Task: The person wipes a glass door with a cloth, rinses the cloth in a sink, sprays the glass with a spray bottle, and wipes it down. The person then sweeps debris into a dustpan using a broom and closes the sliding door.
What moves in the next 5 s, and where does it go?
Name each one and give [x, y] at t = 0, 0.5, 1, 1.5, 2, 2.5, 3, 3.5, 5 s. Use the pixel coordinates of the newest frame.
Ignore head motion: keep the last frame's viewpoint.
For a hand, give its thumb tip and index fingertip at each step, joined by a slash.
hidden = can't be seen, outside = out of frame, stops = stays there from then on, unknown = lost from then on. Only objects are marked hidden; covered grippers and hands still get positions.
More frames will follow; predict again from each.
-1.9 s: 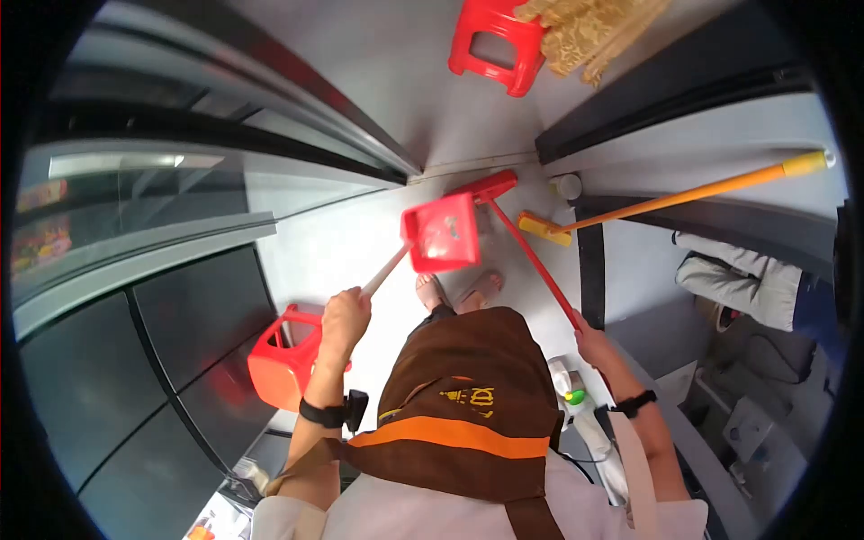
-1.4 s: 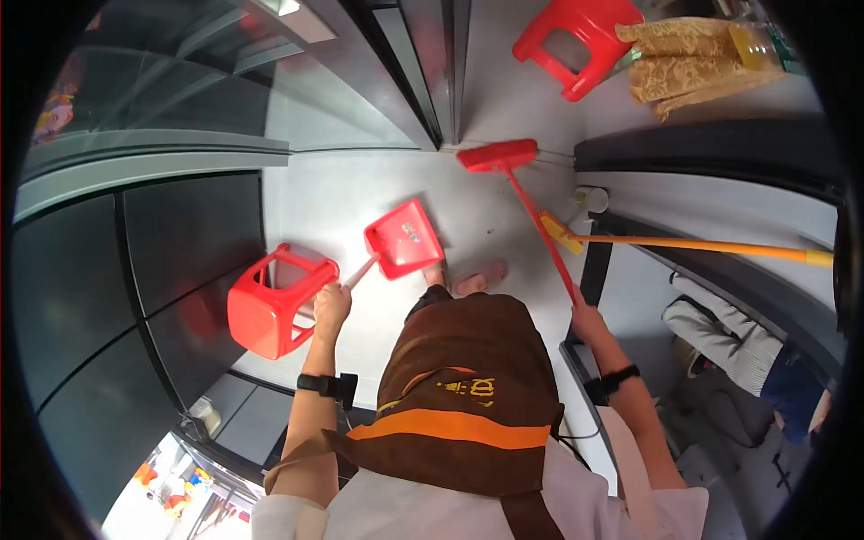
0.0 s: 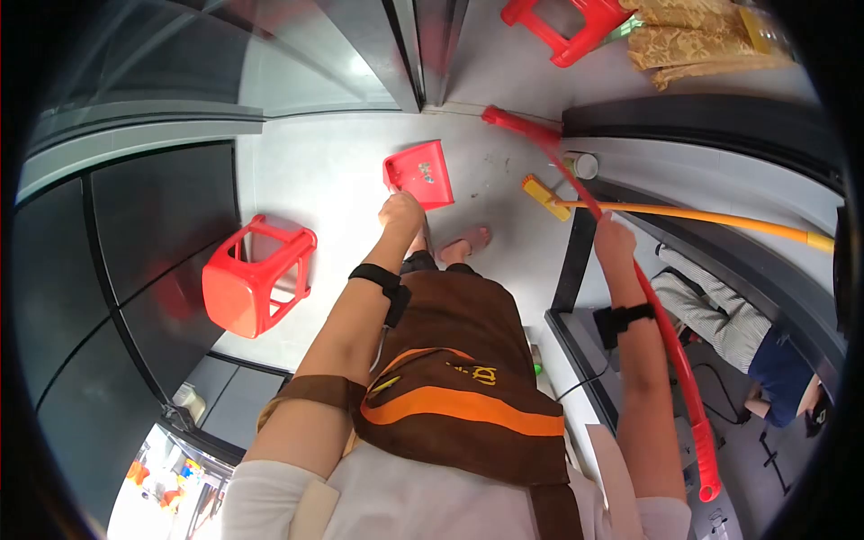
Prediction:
red broom: [614, 236] [511, 279] [560, 260] [506, 280] [498, 296] [516, 264] [427, 305] [416, 262] [457, 317]
red long-handled dustpan: [419, 175] [415, 179] [409, 183] [415, 187] [420, 200] [364, 243] [287, 291] [277, 306] [353, 199]
left hand: [410, 201]/[402, 200] [406, 201]/[400, 200] [393, 210]/[385, 211] [399, 218]/[392, 217] [408, 235]/[400, 232] [307, 294]/[306, 298] [260, 354]/[264, 351] [261, 384]/[263, 380] [267, 231]/[268, 233]
right hand: [603, 222]/[607, 222] [536, 310]/[540, 289] [566, 288]/[574, 274] [531, 339]/[539, 319] [525, 347]/[528, 332] [496, 248]/[502, 233] [445, 325]/[440, 300] [423, 273]/[398, 245] [466, 374]/[473, 350]

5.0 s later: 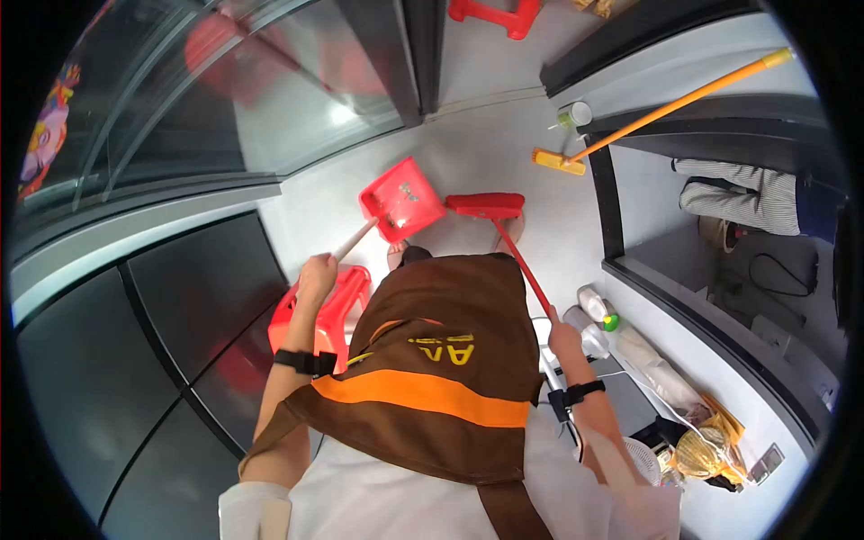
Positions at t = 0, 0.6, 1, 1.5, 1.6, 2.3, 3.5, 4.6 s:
red broom: [529, 277] [563, 296] [501, 305] [513, 282] [493, 284] [476, 297] [555, 215] [648, 118]
red long-handled dustpan: [401, 200] [410, 192] [415, 194] [394, 196] [392, 198] [378, 192] [407, 170] [553, 48]
left hand: [332, 254]/[332, 258] [393, 211]/[387, 211] [400, 207]/[392, 213] [375, 208]/[369, 221] [373, 208]/[367, 221] [358, 221]/[355, 224] [377, 208]/[373, 213] [495, 79]/[496, 89]
right hand: [557, 326]/[555, 301] [564, 310]/[569, 311] [514, 326]/[521, 324] [509, 282]/[518, 281] [503, 296]/[512, 293] [489, 335]/[493, 334] [563, 231]/[570, 217] [694, 165]/[689, 156]

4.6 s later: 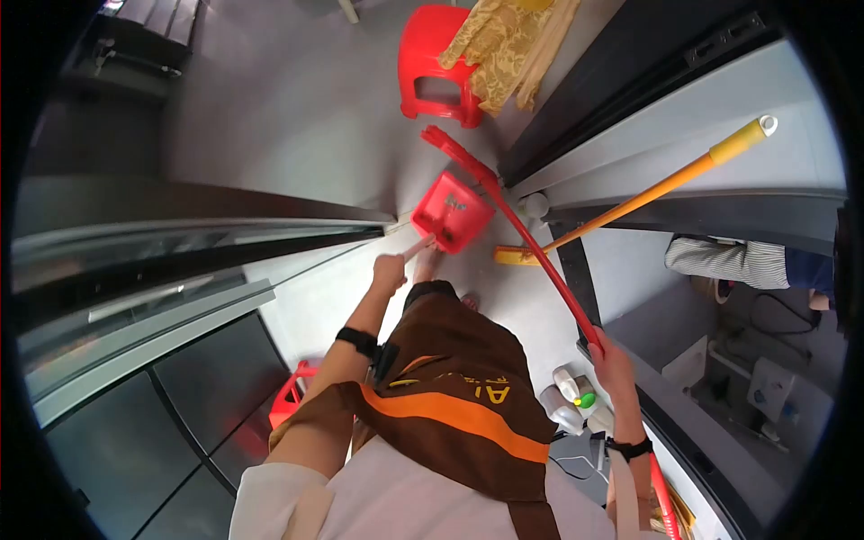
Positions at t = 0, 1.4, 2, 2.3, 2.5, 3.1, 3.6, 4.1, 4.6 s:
red broom: [556, 281] [606, 204] [617, 181] stops
red long-handled dustpan: [451, 213] [425, 124] [320, 267] [320, 267] [320, 267] [320, 267] hidden hidden hidden
sliding glass door panel with silver handle and pig sticker: [149, 308] [149, 308] [149, 308] [149, 308] [149, 308] [149, 308] [124, 299] [122, 294] [134, 261]
sliding glass door panel with dark frame and rabbit sticker: [175, 240] [175, 240] [175, 240] [132, 247] [127, 242] [103, 192] [83, 205] stops
left hand: [401, 254]/[402, 264] [401, 125]/[381, 123] [287, 348]/[272, 334] [197, 373]/[158, 364] [171, 366]/[130, 364] [149, 381]/[117, 378] [127, 383]/[124, 384] [110, 380]/[112, 373] [105, 379]/[107, 360]
right hand: [593, 343]/[596, 326] [606, 183]/[608, 171] [262, 293]/[217, 216] [150, 286]/[137, 215] [150, 290]/[144, 231] [190, 229]/[193, 164] [177, 355]/[163, 349] [200, 345]/[186, 339] [304, 279]/[278, 273]

